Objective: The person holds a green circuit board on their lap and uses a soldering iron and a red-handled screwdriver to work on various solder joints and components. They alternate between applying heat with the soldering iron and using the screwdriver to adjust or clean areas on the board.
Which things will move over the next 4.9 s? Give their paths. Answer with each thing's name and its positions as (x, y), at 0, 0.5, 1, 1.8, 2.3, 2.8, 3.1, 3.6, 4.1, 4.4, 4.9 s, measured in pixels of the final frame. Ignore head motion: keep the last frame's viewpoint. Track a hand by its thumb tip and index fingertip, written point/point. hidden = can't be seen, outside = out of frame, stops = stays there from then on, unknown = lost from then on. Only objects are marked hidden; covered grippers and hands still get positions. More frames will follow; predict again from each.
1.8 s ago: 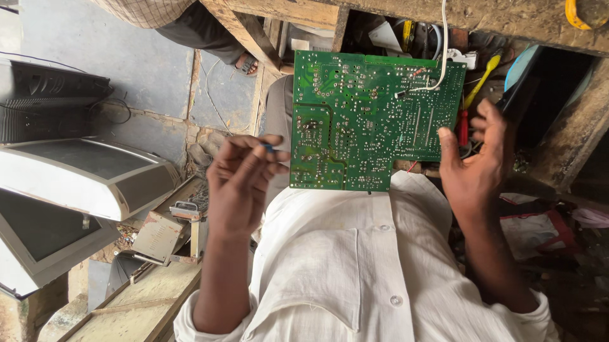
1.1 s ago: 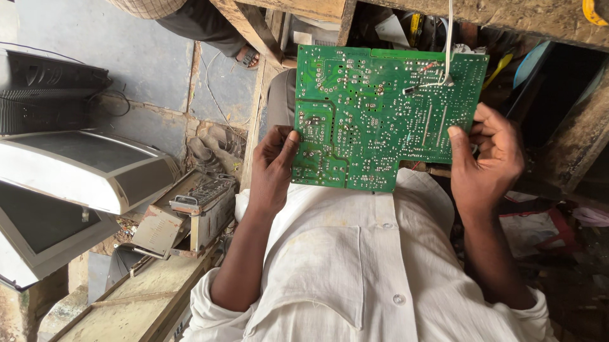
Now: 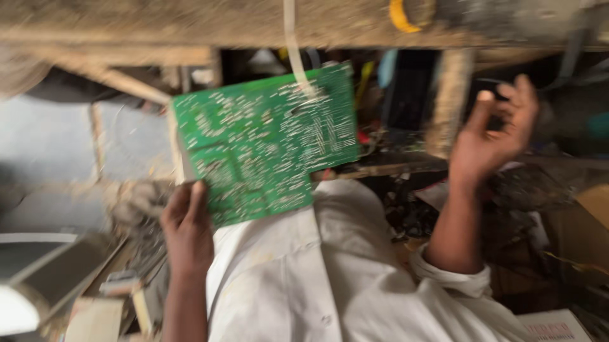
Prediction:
green circuit board: (266, 141) (264, 141) (271, 145) (274, 142) (283, 136) (290, 132) stops
red-handled screwdriver: (364, 137) (364, 137) (367, 130) (466, 0) outside (368, 110) (322, 168) (311, 168) (315, 170) (314, 171) (311, 166)
left hand: (200, 186)/(209, 190) (200, 190)/(211, 186) (202, 185)/(213, 185) (237, 179)/(224, 160) (241, 177)/(226, 159) (247, 173)/(226, 156) stops
right hand: (487, 98)/(517, 84) (413, 102)/(418, 92) (370, 136)/(375, 125) outside (457, 5)/outside (470, 31)/(464, 19) (327, 165)/(331, 159) (314, 170)/(311, 163) (312, 169)/(311, 160) (312, 169)/(312, 162) (315, 161)/(318, 162)

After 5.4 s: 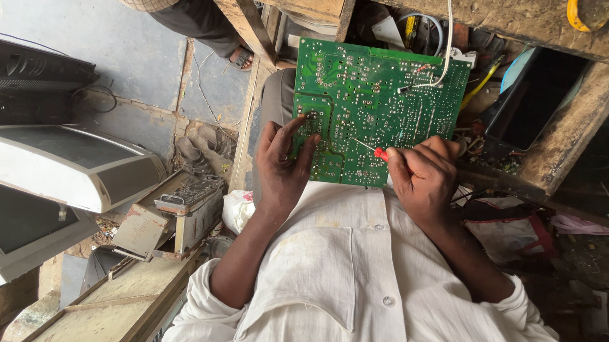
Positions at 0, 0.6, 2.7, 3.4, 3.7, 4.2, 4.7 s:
red-handled screwdriver: (383, 155) (383, 154) (468, 147) stops
left hand: (317, 137)/(305, 115) (317, 138)/(305, 116) (299, 139)/(294, 124) (292, 138)/(296, 131) stops
right hand: (389, 150)/(393, 157) (383, 163)/(385, 155) (602, 210)/(608, 205) (470, 176)/(471, 171) (466, 175)/(467, 170) (465, 176)/(465, 170) (460, 176)/(463, 168)

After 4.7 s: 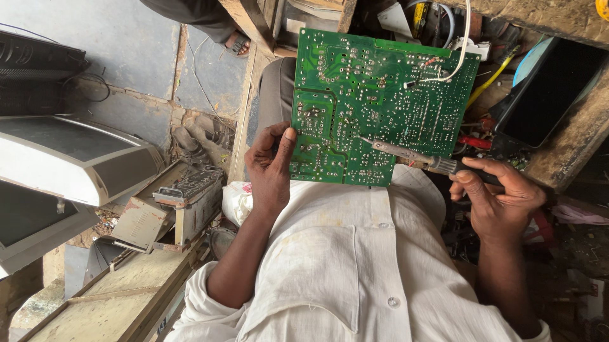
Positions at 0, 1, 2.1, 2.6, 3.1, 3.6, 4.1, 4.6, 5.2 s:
right hand: (465, 170)/(468, 162) (465, 166)/(465, 163) (462, 167)/(465, 162) (462, 171)/(466, 163) (462, 169)/(466, 158) (465, 165)/(466, 158) (466, 164)/(466, 159) (467, 163)/(467, 156) (462, 158)/(459, 152)

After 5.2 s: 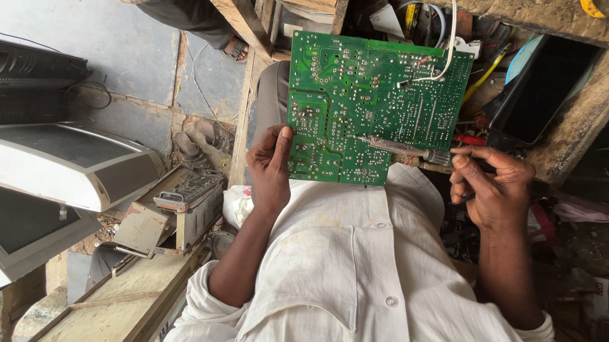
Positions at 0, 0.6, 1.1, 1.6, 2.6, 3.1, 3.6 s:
green circuit board: (374, 107) (373, 109) (372, 109) (361, 113) (370, 110) stops
soldering iron: (438, 157) (430, 163) (563, 160) hidden hidden hidden hidden
small blue component: hidden hidden hidden hidden (276, 124) (281, 124) (262, 125)
left hand: (287, 131)/(298, 131) (285, 130)/(297, 131) (286, 131)/(295, 129) (256, 126)/(272, 123) (275, 128)/(272, 108) (284, 129)/(271, 103) (262, 130)/(252, 109)
right hand: (460, 157)/(456, 151) (453, 164)/(451, 155) (591, 178)/(583, 178) outside unknown

